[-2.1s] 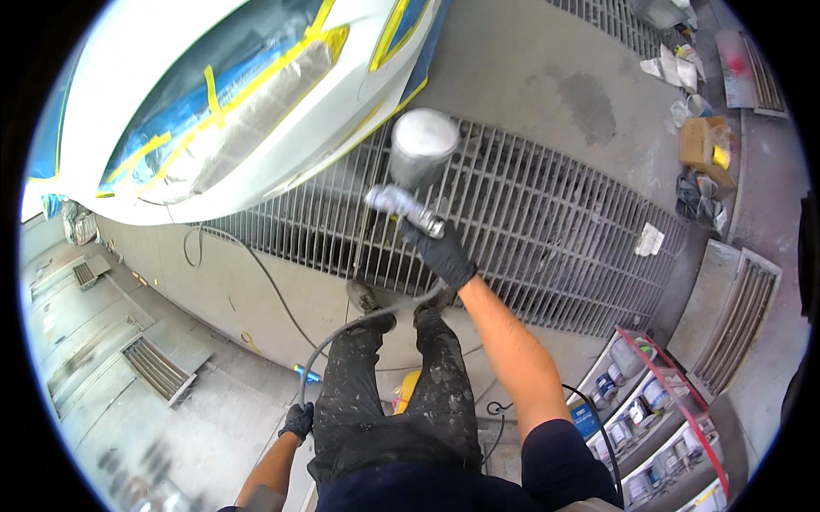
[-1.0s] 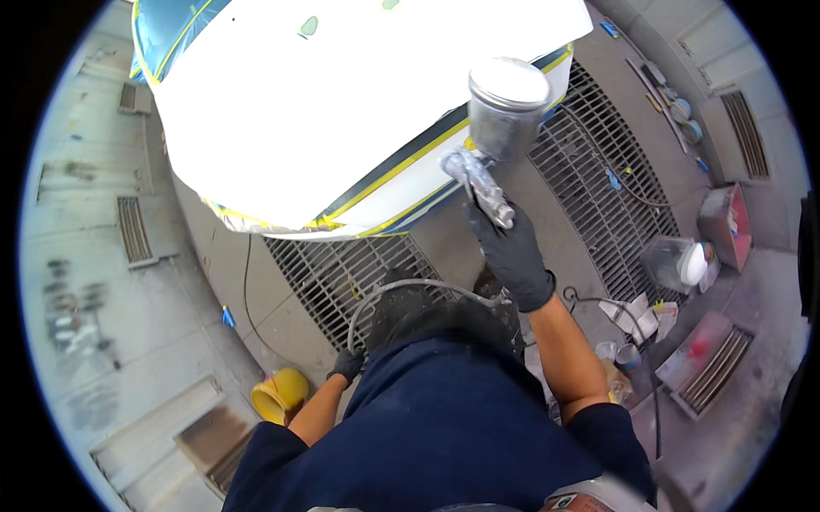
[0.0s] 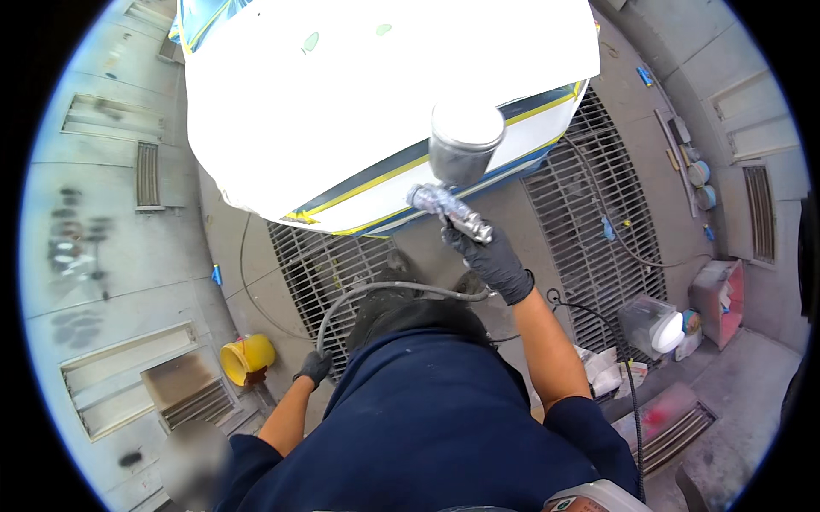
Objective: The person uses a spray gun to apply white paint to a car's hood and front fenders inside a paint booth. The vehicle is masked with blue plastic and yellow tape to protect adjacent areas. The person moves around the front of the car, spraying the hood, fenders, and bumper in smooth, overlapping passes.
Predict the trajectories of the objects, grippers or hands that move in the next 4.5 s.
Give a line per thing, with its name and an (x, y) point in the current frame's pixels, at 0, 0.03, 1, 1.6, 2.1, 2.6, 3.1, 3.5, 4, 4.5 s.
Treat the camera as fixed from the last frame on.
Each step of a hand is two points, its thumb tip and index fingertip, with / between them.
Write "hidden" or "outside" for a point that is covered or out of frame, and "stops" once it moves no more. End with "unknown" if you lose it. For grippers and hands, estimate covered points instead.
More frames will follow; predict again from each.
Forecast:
metal spray gun with paint cup: (451, 187) (464, 181) (621, 98) (609, 7) outside outside (255, 23) outside outside (297, 37)
long grey air hose: (382, 285) (383, 287) (437, 238) (481, 223) (366, 204) (272, 209) (278, 230) (279, 211) (268, 215) (279, 253)
left hand: (330, 351)/(326, 362) (329, 353)/(324, 363) (335, 299)/(330, 308) (360, 346)/(349, 354) (243, 381)/(251, 385) (182, 344)/(183, 344) (167, 334)/(164, 328) (195, 315)/(192, 312) (185, 308)/(187, 307) (191, 333)/(188, 329)
right hand: (455, 229)/(455, 222) (459, 224)/(459, 218) (607, 117)/(610, 126) (600, 22)/(600, 24) outside outside (262, 37)/(281, 38) outside (354, 16)/(367, 18) (301, 58)/(316, 55)

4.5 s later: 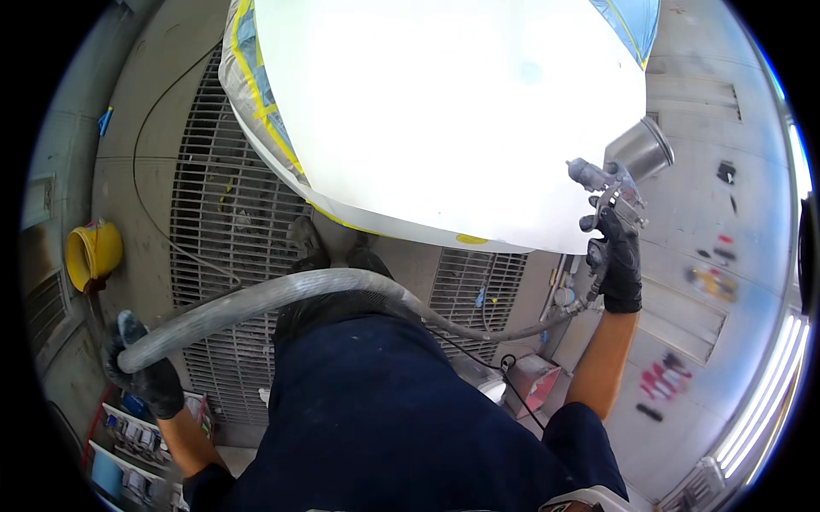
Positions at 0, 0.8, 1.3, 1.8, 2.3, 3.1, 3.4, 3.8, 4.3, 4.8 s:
metal spray gun with paint cup: (616, 179) (648, 162) (605, 227) (599, 226) (595, 221) outside outside (680, 25) outside (672, 60)
long grey air hose: (352, 279) (345, 245) (351, 278) (355, 272) (349, 261) (317, 136) (322, 145) (375, 116) (380, 81) (510, 121)
left hand: (130, 336)/(123, 326) (167, 319)/(164, 337) (171, 284)/(160, 311) (172, 277)/(163, 300) (161, 270)/(157, 285) (142, 376)/(140, 367) (127, 368)/(126, 364) (142, 339)/(147, 344) (173, 380)/(170, 376) (333, 326)/(327, 331)
right hand: (607, 210)/(600, 201) (625, 180)/(621, 180) (585, 264)/(582, 257) (582, 258)/(578, 251) (586, 258)/(579, 257) outside outside (668, 28)/(663, 39) outside (655, 54)/(656, 64)

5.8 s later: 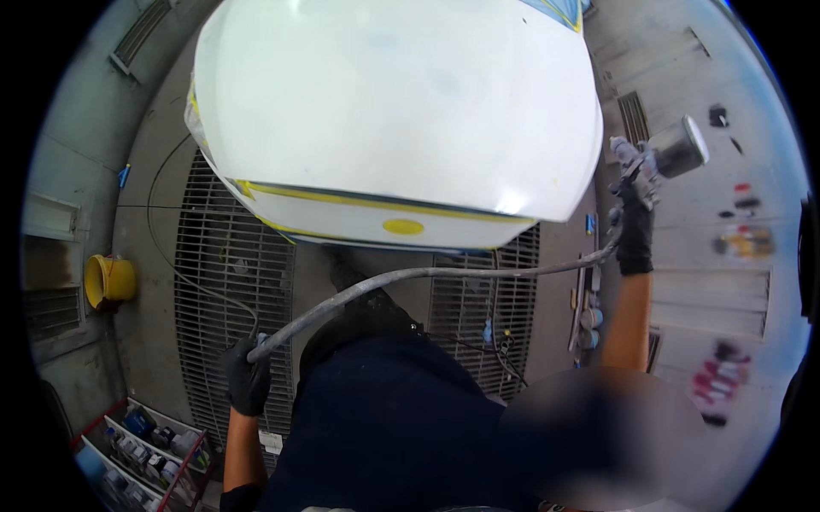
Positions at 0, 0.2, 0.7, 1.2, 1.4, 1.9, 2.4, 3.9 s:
metal spray gun with paint cup: (648, 161) (638, 228) (631, 211) (645, 215) (635, 229) (637, 227) (640, 201) (568, 268)
long grey air hose: (413, 273) (419, 310) (467, 290) (513, 300) (512, 320) (516, 299) (552, 276) (432, 387)
left hand: (265, 343)/(264, 354) (291, 361)/(290, 371) (373, 359)/(370, 366) (470, 387)/(463, 397) (478, 391)/(470, 399) (489, 382)/(479, 390) (532, 354)/(521, 365) (442, 471)/(440, 475)
right hand: (627, 177)/(623, 175) (623, 236)/(621, 230) (617, 226)/(612, 227) (636, 233)/(631, 231) (631, 250)/(626, 246) (628, 243)/(624, 241) (632, 212)/(629, 214) (557, 287)/(552, 284)

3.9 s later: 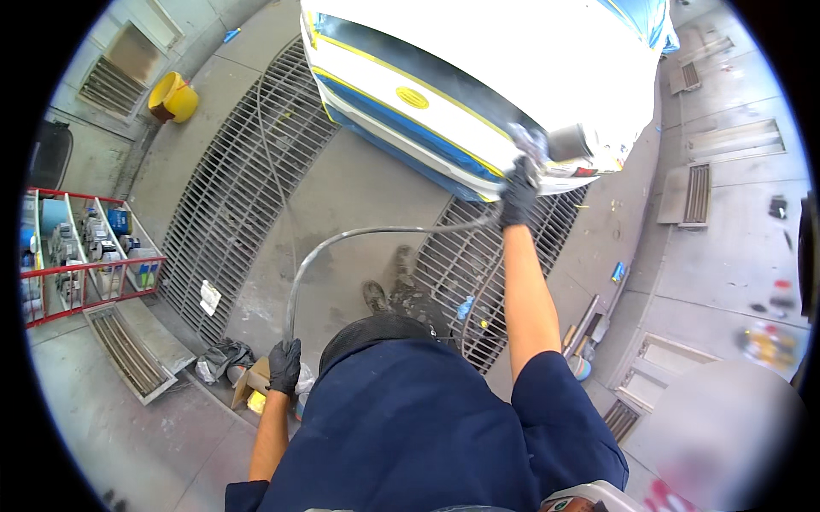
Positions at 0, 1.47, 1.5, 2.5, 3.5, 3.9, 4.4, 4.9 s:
metal spray gun with paint cup: (542, 146) (276, 12) (270, 10) outside outside outside outside outside
long grey air hose: (352, 233) (176, 102) (174, 96) (212, 10) outside outside outside outside
left hand: (299, 340)/(297, 349) (115, 147)/(114, 146) (114, 136)/(113, 134) (178, 6)/(177, 7) outside outside outside outside
right hand: (524, 161)/(521, 162) (266, 24)/(268, 30) (260, 23)/(262, 29) (262, 5)/(265, 8) outside outside outside outside

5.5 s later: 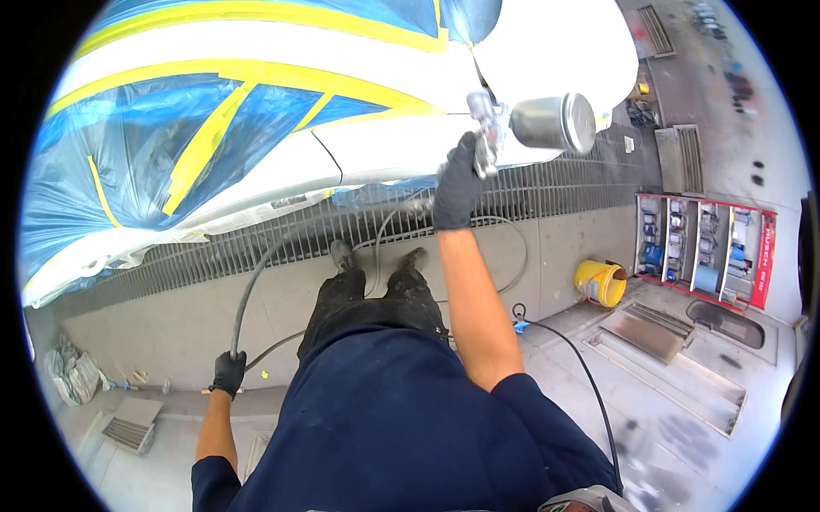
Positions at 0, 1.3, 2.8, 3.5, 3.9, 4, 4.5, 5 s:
metal spray gun with paint cup: (505, 124) outside outside outside outside outside outside (440, 110)
long grey air hose: (284, 239) (143, 343) outside outside outside (223, 9) (112, 203) (87, 323)
left hand: (243, 353)/(240, 364) (109, 356)/(90, 355) (255, 135)/(246, 133) (129, 50)/(143, 32) unknown
right hand: (468, 140)/(463, 146) outside/(515, 6) outside outside outside outside outside (379, 127)/(400, 122)

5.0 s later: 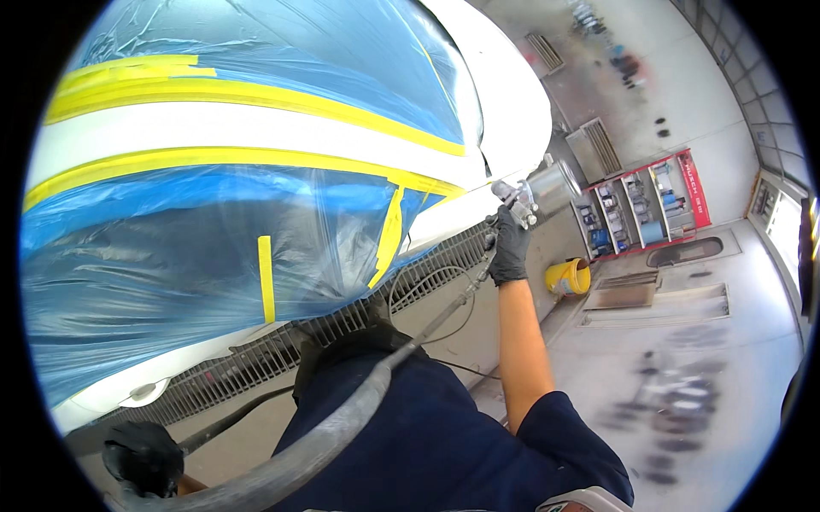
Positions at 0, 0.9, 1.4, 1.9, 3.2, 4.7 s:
metal spray gun with paint cup: (528, 197) (526, 89) (500, 105) (561, 235) (600, 162) (568, 76)
long grey air hose: (379, 378) (479, 316) (414, 329) (413, 346) (527, 217) (565, 132)
left hand: (132, 482)/(154, 484) (435, 415)/(426, 421) (328, 414)/(324, 420) (338, 398)/(337, 406) (540, 235)/(534, 242) (591, 138)/(593, 142)
right hand: (502, 209)/(502, 205) (524, 109)/(524, 108) (499, 118)/(507, 124) (543, 253)/(540, 252) (600, 168)/(597, 165) (574, 83)/(568, 83)

